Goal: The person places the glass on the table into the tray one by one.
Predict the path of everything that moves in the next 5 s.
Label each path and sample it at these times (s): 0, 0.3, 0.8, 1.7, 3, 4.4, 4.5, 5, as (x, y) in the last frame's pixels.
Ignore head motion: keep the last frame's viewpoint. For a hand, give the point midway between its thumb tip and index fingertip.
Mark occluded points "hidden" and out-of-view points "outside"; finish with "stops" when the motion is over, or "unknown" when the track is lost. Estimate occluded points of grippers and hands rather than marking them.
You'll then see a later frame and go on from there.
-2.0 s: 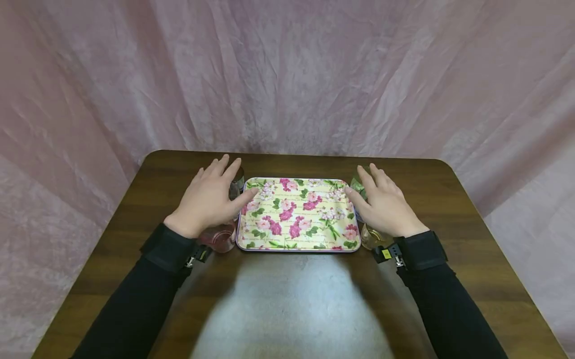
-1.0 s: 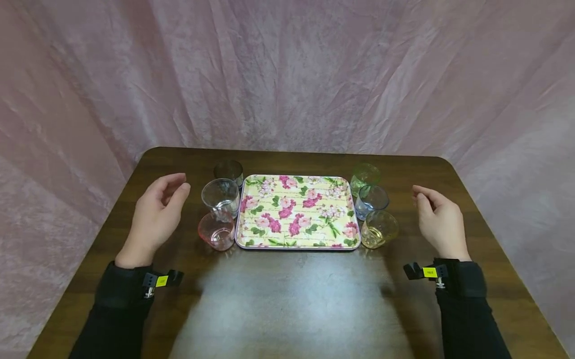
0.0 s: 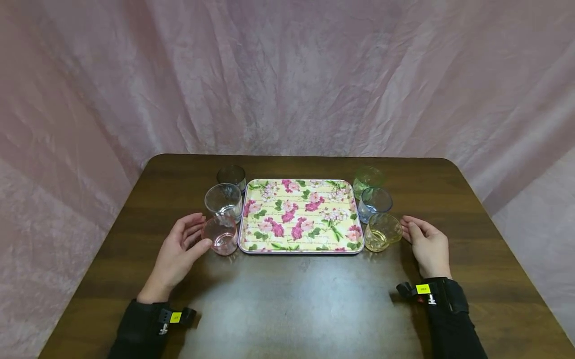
pink glass: (220, 236) (220, 236) (220, 233) (220, 233) (215, 227) (226, 194) (232, 190) (245, 179)
left hand: (205, 226) (215, 234) (221, 234) (221, 234) (216, 227) (231, 192) (233, 189) (247, 176)

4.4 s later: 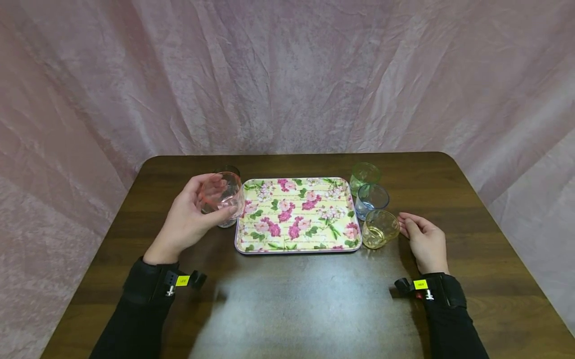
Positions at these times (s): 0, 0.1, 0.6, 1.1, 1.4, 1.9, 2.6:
pink glass: (220, 195) (225, 192) (238, 180) (257, 170) (265, 168) (279, 164) (304, 157)
left hand: (225, 193) (227, 191) (241, 177) (259, 167) (267, 164) (281, 159) (304, 152)

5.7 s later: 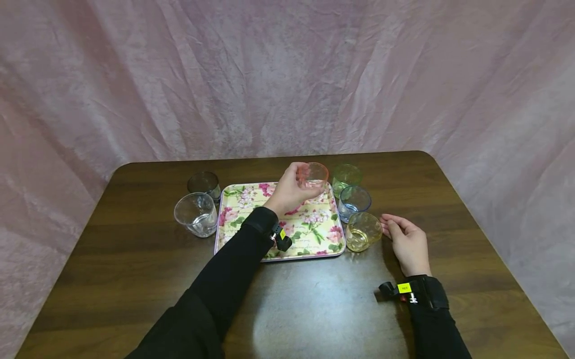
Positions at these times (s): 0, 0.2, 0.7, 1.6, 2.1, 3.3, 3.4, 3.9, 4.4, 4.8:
left hand: (312, 178) (313, 178) (316, 179) (318, 180) (318, 177) (294, 161) (292, 161) (276, 162) (249, 159) (219, 157)

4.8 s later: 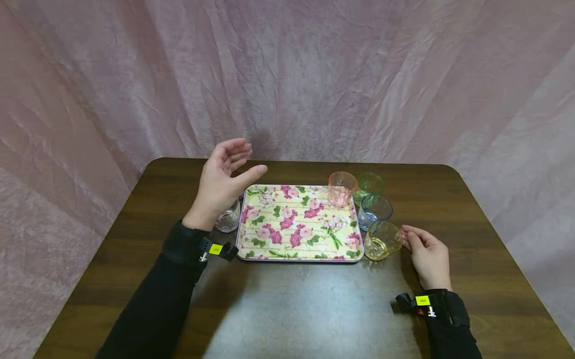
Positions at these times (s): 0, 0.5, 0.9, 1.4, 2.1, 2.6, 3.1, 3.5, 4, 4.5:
clear glass: (226, 216) (226, 216) (226, 216) (226, 216) (222, 210) (222, 210) (222, 210) (221, 209) (218, 203) (214, 195)
left hand: (250, 155) (220, 166) (209, 182) (210, 194) (220, 205) (224, 207) (224, 208) (224, 208) (221, 201) (218, 193)

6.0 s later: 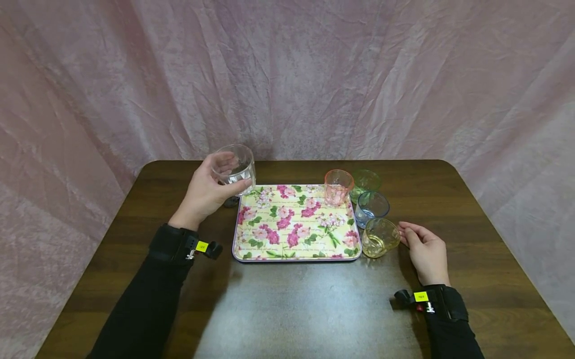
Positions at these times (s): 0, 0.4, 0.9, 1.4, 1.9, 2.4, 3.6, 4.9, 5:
clear glass: (234, 170) (247, 167) (261, 166) (274, 165) (284, 166) (293, 170) (306, 181) (310, 185) (310, 185)
left hand: (238, 168) (251, 166) (264, 165) (276, 165) (286, 166) (295, 171) (306, 182) (310, 185) (310, 185)

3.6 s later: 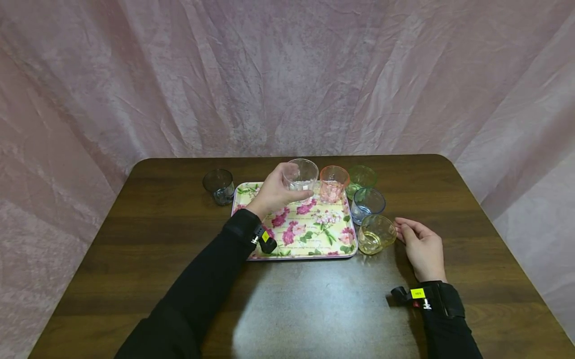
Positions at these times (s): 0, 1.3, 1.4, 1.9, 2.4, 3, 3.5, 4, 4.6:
left hand: (301, 179) (305, 182) (305, 182) (305, 181) (305, 181) (296, 176) (285, 166) (276, 157) (247, 140)

